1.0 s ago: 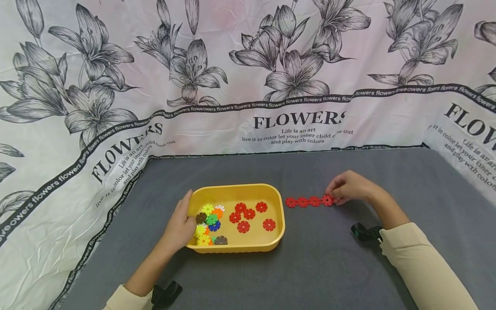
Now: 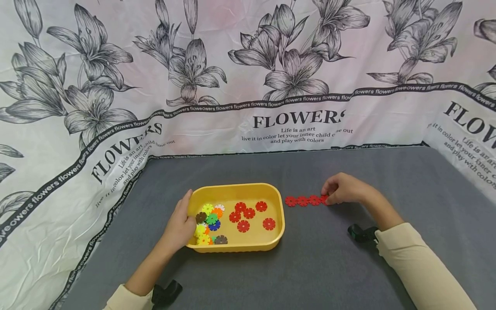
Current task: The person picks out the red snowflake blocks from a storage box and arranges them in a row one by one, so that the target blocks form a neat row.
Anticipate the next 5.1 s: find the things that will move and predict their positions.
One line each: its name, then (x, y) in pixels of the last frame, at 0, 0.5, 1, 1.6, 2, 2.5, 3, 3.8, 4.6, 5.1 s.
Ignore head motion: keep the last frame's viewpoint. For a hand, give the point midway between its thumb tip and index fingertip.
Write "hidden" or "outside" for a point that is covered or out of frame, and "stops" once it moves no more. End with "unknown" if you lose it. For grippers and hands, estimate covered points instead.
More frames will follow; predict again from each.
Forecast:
red snowflake block: (235, 216) (235, 216) (235, 216) (235, 216) (235, 216) (238, 220) (244, 227) (247, 228) (243, 225) (241, 225)
red snowflake block: (243, 226) (243, 226) (243, 226) (243, 226) (243, 225) (246, 225) (251, 228) (261, 233) stops
right hand: (328, 200) (326, 198) (309, 189) (245, 222) (244, 229) (243, 229) (246, 229) (248, 227) (245, 224) (246, 222)

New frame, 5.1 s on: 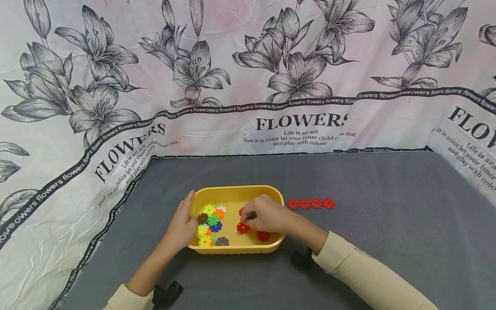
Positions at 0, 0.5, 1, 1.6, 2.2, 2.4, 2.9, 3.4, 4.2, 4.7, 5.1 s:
red snowflake block: (243, 227) (240, 219) (246, 213) (264, 207) (280, 201) (288, 198) (308, 187) (325, 189) (337, 198) (341, 200) (342, 201)
right hand: (247, 224) (245, 216) (253, 210) (272, 204) (288, 198) (295, 195) (316, 186) (332, 186) (344, 194) (347, 198) (348, 199)

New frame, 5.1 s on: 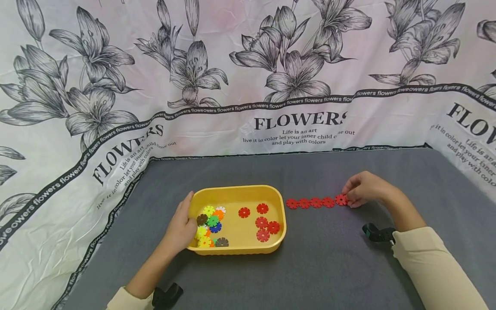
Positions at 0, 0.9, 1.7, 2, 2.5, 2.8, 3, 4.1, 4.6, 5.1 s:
red snowflake block: (261, 222) (261, 222) (261, 222) (261, 222) (261, 222) hidden hidden (250, 216) stops
red snowflake block: (274, 227) (274, 227) (274, 227) (274, 227) (274, 227) hidden hidden (257, 221) stops
right hand: (347, 197) (342, 202) (343, 199) (335, 194) (284, 201) (265, 232) (264, 231) (251, 214) stops

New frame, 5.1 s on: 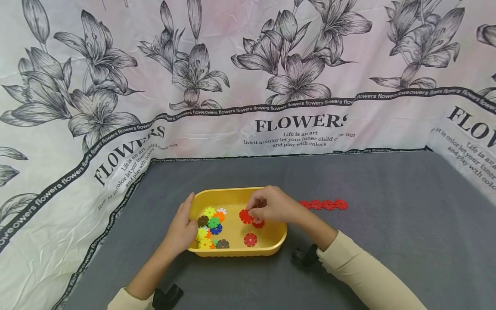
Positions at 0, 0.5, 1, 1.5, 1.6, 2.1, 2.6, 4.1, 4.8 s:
red snowflake block: (247, 216) (258, 210) (277, 202) (295, 196) (298, 194) (319, 188) (344, 192) (354, 203) (352, 203)
right hand: (253, 214) (261, 207) (281, 199) (301, 193) (303, 191) (322, 185) (347, 189) (357, 201) (356, 202)

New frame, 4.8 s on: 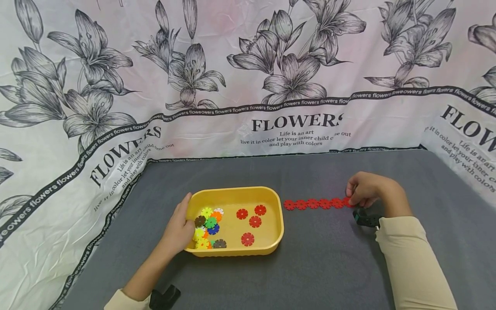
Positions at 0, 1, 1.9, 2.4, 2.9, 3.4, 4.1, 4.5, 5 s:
red snowflake block: (247, 239) (247, 239) (251, 239) (252, 243) (252, 231) (253, 227) (262, 217) (272, 212) (292, 206)
right hand: (352, 201) (260, 208) (253, 241) (251, 241) (253, 228) (257, 224) (267, 212) (277, 208) (298, 203)

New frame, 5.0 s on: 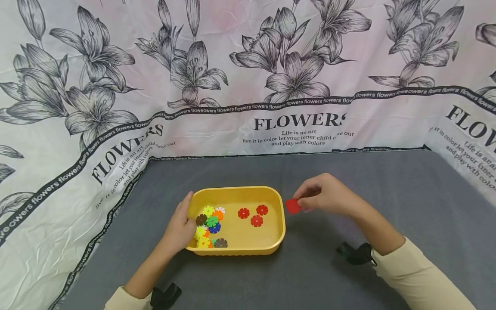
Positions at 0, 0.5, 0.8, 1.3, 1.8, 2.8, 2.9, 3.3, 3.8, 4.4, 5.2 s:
red snowflake block: (294, 206) (318, 201) (327, 199) (348, 195) (362, 198) (363, 202) stops
right hand: (300, 202) (324, 197) (333, 193) (353, 191) (367, 196) (364, 201) stops

